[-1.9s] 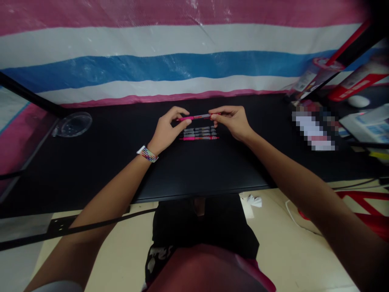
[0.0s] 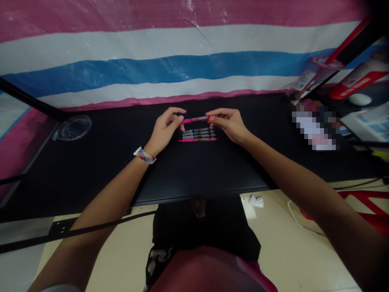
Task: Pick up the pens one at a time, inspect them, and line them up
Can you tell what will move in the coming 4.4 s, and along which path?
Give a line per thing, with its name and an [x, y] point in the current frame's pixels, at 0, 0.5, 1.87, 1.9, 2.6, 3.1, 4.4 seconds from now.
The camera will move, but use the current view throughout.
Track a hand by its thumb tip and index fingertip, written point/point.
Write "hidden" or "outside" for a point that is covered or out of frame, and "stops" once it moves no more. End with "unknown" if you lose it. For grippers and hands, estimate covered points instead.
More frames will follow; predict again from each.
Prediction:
right hand: [207, 119]/[207, 115] [208, 119]/[207, 114] [216, 109]/[203, 109] [216, 108]/[203, 109] [218, 103]/[203, 106] [220, 102]/[206, 105] [223, 103]/[207, 101]

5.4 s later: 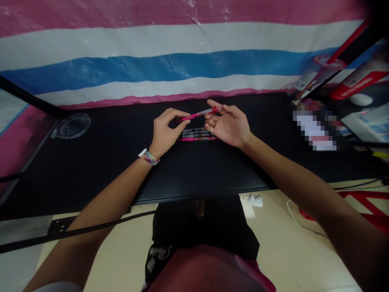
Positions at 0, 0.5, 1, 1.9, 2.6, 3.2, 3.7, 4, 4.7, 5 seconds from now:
pink pen: [201, 113] [199, 113] [199, 120] [198, 127] stops
pink pen: [198, 139] [198, 139] [198, 139] [198, 139] [196, 146] [197, 120] [198, 117] [197, 116] [197, 112] [198, 111]
left hand: [192, 120]/[189, 117] [190, 119]/[187, 116] [186, 122]/[187, 120] [185, 124]/[189, 127] [183, 122]/[187, 125] [191, 120]/[188, 125] [187, 116]/[185, 124] [186, 115]/[184, 119] [176, 106]/[173, 127] [173, 104]/[170, 126]
right hand: [222, 102]/[208, 103] [220, 101]/[215, 105] [214, 121]/[212, 119] [214, 124]/[210, 125] [200, 149]/[196, 148] [205, 122]/[204, 118] [207, 119]/[207, 112] [208, 117]/[209, 112] [212, 114]/[212, 109] [216, 110]/[217, 105]

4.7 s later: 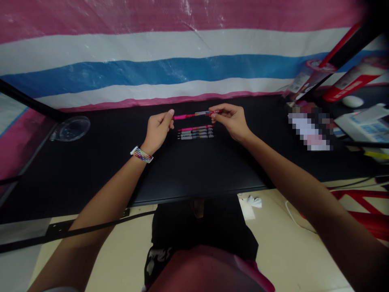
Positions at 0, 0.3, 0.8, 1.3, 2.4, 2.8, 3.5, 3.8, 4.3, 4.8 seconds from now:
left hand: [174, 108]/[172, 129] [172, 106]/[168, 128] [184, 118]/[181, 122] [188, 121]/[182, 112] [186, 118]/[184, 119] [187, 119]/[186, 118] stops
right hand: [210, 116]/[209, 111] [214, 113]/[214, 108] [207, 119]/[207, 114] [206, 120]/[206, 114] [219, 108]/[201, 113] [217, 109]/[203, 111] [218, 105]/[204, 110] [221, 103]/[203, 109] [218, 106]/[204, 108] [218, 106]/[204, 108]

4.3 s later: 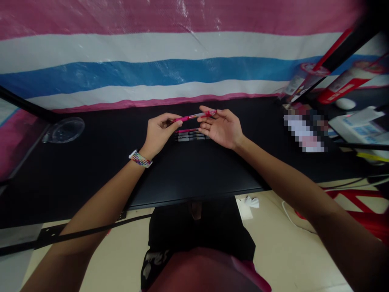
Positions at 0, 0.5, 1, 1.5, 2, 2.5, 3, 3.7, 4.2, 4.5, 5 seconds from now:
pink pen: [195, 116] [194, 116] [193, 117] [193, 123] [193, 127] [194, 127] [193, 126] stops
left hand: [186, 122]/[182, 119] [186, 122]/[183, 120] [185, 122]/[182, 119] [180, 125]/[183, 124] [180, 126]/[182, 126] [178, 116]/[179, 117] [177, 115]/[181, 117] [174, 117]/[175, 117] [160, 122]/[158, 114] [163, 121]/[159, 113] [160, 121]/[155, 111]
right hand: [215, 108]/[201, 110] [215, 108]/[201, 110] [210, 110]/[202, 111] [207, 124]/[199, 123] [211, 124]/[200, 125] [208, 120]/[202, 109] [205, 119]/[198, 109] [210, 118]/[200, 110] [215, 118]/[217, 108] [215, 118]/[219, 108] [216, 117]/[221, 107]

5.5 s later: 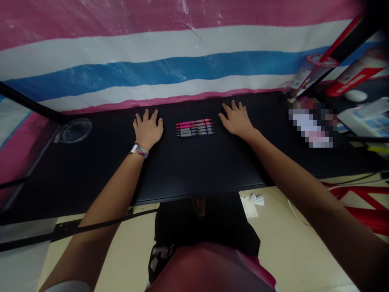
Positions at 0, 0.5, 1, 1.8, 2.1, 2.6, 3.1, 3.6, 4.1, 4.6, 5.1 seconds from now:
gray and black pen: [196, 134] [196, 134] [196, 134] [195, 136] [196, 140] [196, 123] [194, 119] [191, 116] [193, 114] [192, 111] [193, 115]
left hand: [163, 119]/[159, 110] [162, 120]/[157, 110] [162, 121]/[157, 111] [188, 133]/[189, 133] [192, 140]/[190, 138] [188, 128]/[191, 126] [184, 122]/[185, 120] [181, 117]/[181, 119] [179, 115]/[177, 117] [168, 105]/[168, 125] [180, 117]/[176, 122]

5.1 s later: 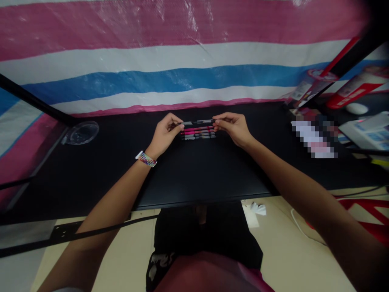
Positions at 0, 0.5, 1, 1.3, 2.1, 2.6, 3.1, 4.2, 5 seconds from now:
left hand: [186, 124]/[181, 128] [188, 125]/[184, 115] [186, 125]/[186, 123] [187, 125]/[187, 124] [188, 124]/[187, 122] [189, 123]/[187, 122] [188, 123]/[188, 122] [183, 127]/[186, 126] [181, 126]/[184, 125]
right hand: [213, 123]/[213, 120] [212, 123]/[212, 120] [211, 124]/[211, 121] [211, 124]/[212, 121] [219, 119]/[212, 116] [218, 118]/[214, 113] [219, 115]/[213, 115] [214, 125]/[208, 126] [204, 141]/[201, 142]

